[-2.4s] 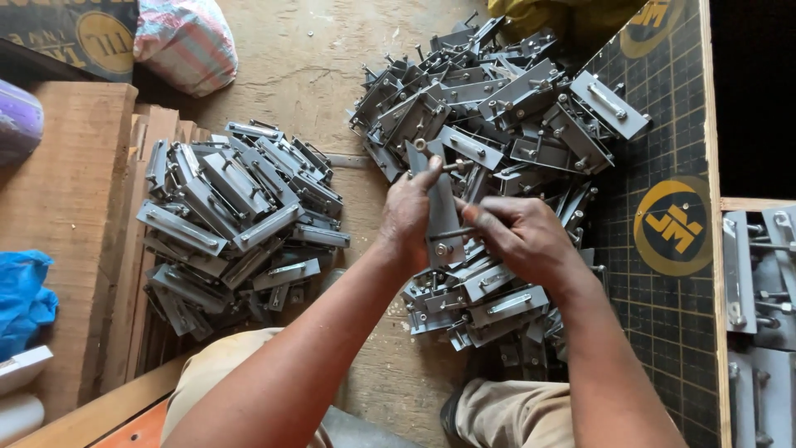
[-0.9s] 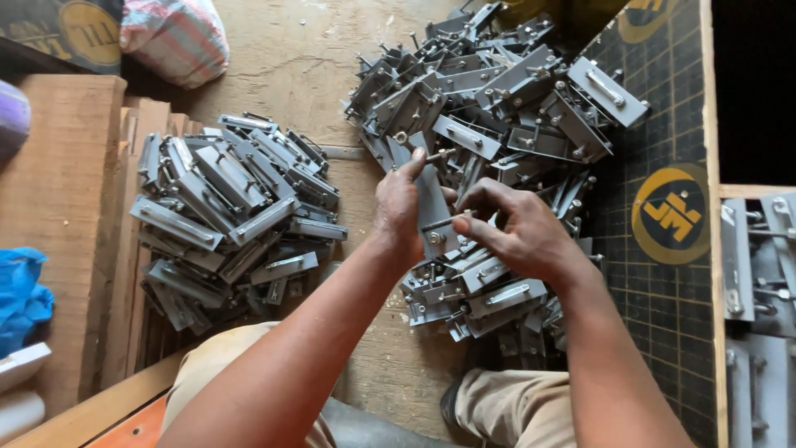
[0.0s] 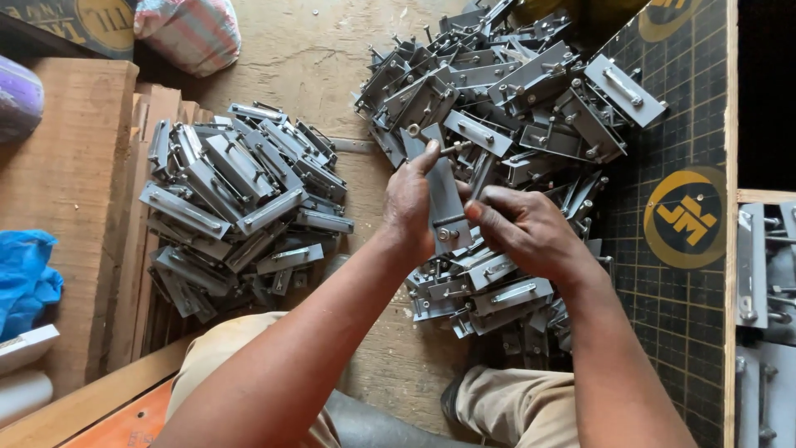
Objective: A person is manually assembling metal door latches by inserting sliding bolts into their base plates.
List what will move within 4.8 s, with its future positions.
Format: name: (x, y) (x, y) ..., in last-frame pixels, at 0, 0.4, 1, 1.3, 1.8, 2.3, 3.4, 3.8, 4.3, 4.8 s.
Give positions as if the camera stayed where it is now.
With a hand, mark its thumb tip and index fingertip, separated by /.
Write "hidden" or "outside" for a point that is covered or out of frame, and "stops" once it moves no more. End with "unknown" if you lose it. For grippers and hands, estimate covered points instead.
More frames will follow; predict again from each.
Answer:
grey metal door latch with bolts: (440, 190) (444, 194) (443, 193) (444, 196) (443, 192) (457, 181) (461, 186) (472, 193) stops
left hand: (434, 144)/(440, 165) (440, 143)/(443, 164) (436, 145)/(444, 166) (435, 148)/(442, 168) (442, 147)/(439, 162) (483, 197)/(454, 162) (469, 197)/(449, 170) (488, 203)/(458, 176) (492, 202)/(460, 178) (486, 192)/(456, 148)
right hand: (460, 206)/(482, 244) (462, 213)/(471, 231) (453, 211)/(476, 218) (472, 192)/(491, 242) (482, 180)/(482, 212) (485, 180)/(498, 165) (489, 172)/(489, 189) (509, 168)/(504, 198) (513, 164)/(504, 196) (501, 173)/(488, 203)

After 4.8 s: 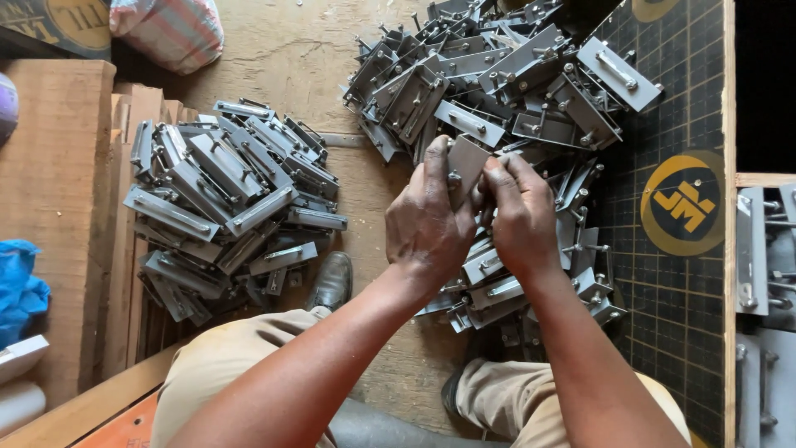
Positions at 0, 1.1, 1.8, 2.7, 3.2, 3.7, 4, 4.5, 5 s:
grey metal door latch with bolts: (460, 178) (462, 179) (469, 183) (464, 180) (466, 180) (452, 175) (402, 181) (413, 179) (415, 180)
left hand: (478, 181)/(446, 137) (483, 184)/(445, 123) (487, 186)/(453, 125) (465, 185)/(450, 121) (484, 188)/(452, 126) (462, 177)/(443, 132) (416, 156)/(401, 164) (455, 131)/(418, 144) (442, 147)/(416, 151)
right hand: (493, 161)/(481, 193) (497, 158)/(483, 173) (504, 150)/(489, 196) (499, 152)/(485, 175) (499, 160)/(483, 188) (507, 143)/(476, 193) (437, 229)/(437, 208) (439, 196)/(469, 241) (448, 201)/(461, 233)

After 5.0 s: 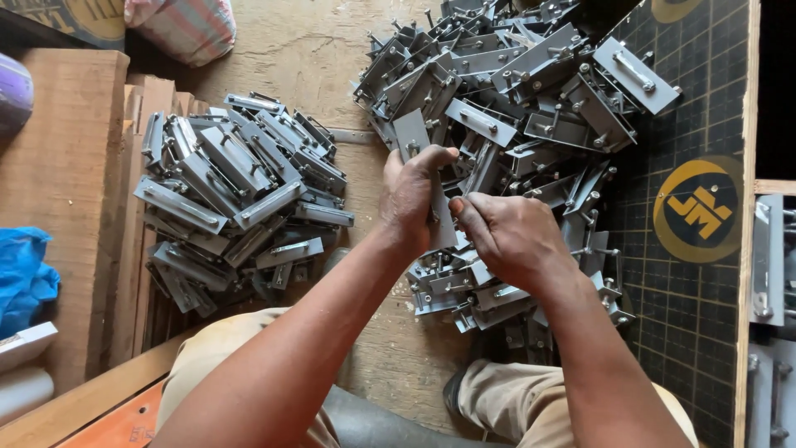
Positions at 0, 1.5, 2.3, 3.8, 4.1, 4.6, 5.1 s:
left hand: (454, 147)/(426, 150) (443, 146)/(429, 166) (443, 148)/(431, 166) (446, 146)/(433, 168) (442, 147)/(428, 170) (444, 151)/(432, 172) (438, 160)/(428, 170)
right hand: (458, 202)/(470, 234) (454, 220)/(452, 202) (448, 226)/(446, 207) (447, 229)/(451, 213) (451, 225)/(446, 206) (445, 236)/(444, 208) (445, 231)/(441, 200)

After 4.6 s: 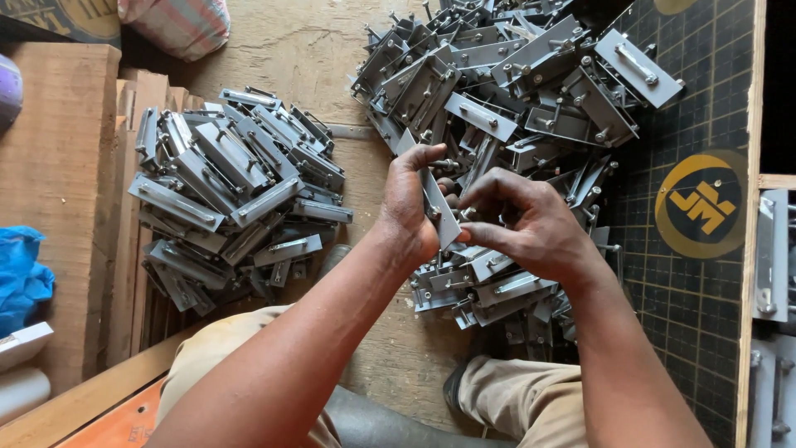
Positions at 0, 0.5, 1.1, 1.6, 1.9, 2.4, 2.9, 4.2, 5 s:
grey metal door latch with bolts: (430, 190) (431, 190) (435, 189) (436, 193) (416, 201) (295, 267) (246, 270) stops
grey metal door latch with bolts: (480, 117) (480, 117) (480, 117) (480, 117) (480, 117) (480, 117) (480, 117) (467, 100) (522, 205)
left hand: (450, 150)/(437, 171) (443, 158)/(431, 168) (457, 177)/(419, 176) (440, 181)/(429, 198) (429, 198)/(401, 200) (364, 215)/(336, 201) (336, 198)/(353, 216) (505, 181)/(500, 191) (514, 118)/(557, 149)
right hand: (451, 237)/(450, 209) (451, 232)/(447, 200) (479, 222)/(462, 210) (447, 218)/(443, 186) (402, 240)/(408, 197) (300, 294)/(294, 244) (281, 291)/(223, 272) (476, 99)/(473, 79) (556, 155)/(572, 146)

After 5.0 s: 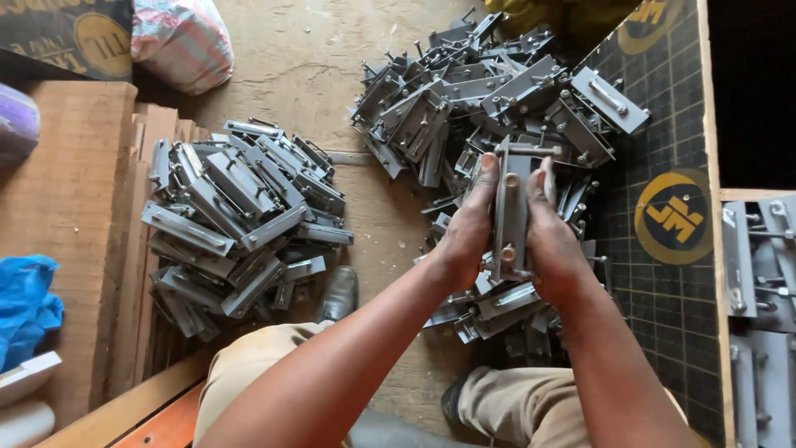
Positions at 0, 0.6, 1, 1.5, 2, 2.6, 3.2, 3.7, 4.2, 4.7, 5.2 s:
grey metal door latch with bolts: (512, 212) (491, 185) (480, 196) (484, 205) (471, 206) (467, 210) (466, 207) (459, 202) (461, 203) (461, 202) (466, 194)
left hand: (504, 137)/(540, 163) (518, 173)/(497, 161) (494, 186)/(480, 172) (497, 192)/(485, 181) (485, 181)/(479, 178) (468, 195)/(470, 192) (470, 200)/(468, 195) (460, 200)/(466, 187) (473, 200)/(468, 195) (473, 199)/(466, 193) (458, 147)/(459, 171)
right hand: (539, 168)/(552, 161) (590, 153)/(531, 160) (586, 167)/(517, 160) (560, 184)/(523, 182) (535, 189)/(510, 188) (447, 288)/(482, 163) (446, 277)/(485, 155) (433, 266)/(484, 160) (445, 277)/(484, 158) (437, 273)/(487, 159) (442, 260)/(494, 156)

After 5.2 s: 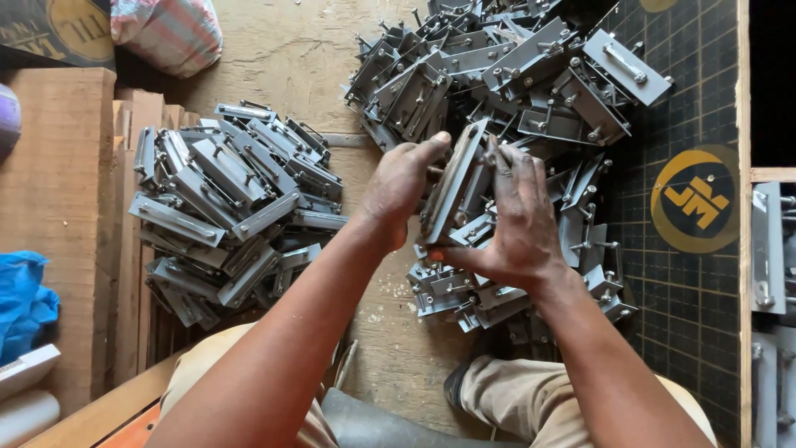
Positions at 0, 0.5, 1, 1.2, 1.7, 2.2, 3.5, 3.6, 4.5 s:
grey metal door latch with bolts: (454, 184) (459, 180) (455, 198) (448, 209) (427, 220) (436, 215) (439, 186) (440, 186) (448, 190)
left hand: (444, 132)/(448, 158) (469, 146)/(447, 167) (470, 149)/(449, 160) (459, 151)/(453, 191) (429, 139)/(449, 192) (440, 130)/(470, 181) (475, 163)/(443, 167) (476, 167)/(444, 168) (480, 179)/(452, 171)
right hand: (429, 257)/(486, 141) (434, 255)/(498, 136) (426, 263)/(470, 153) (422, 272)/(460, 157) (405, 284)/(445, 172) (418, 279)/(455, 155) (492, 176)/(495, 166) (494, 172)/(486, 185) (498, 161)/(492, 225)

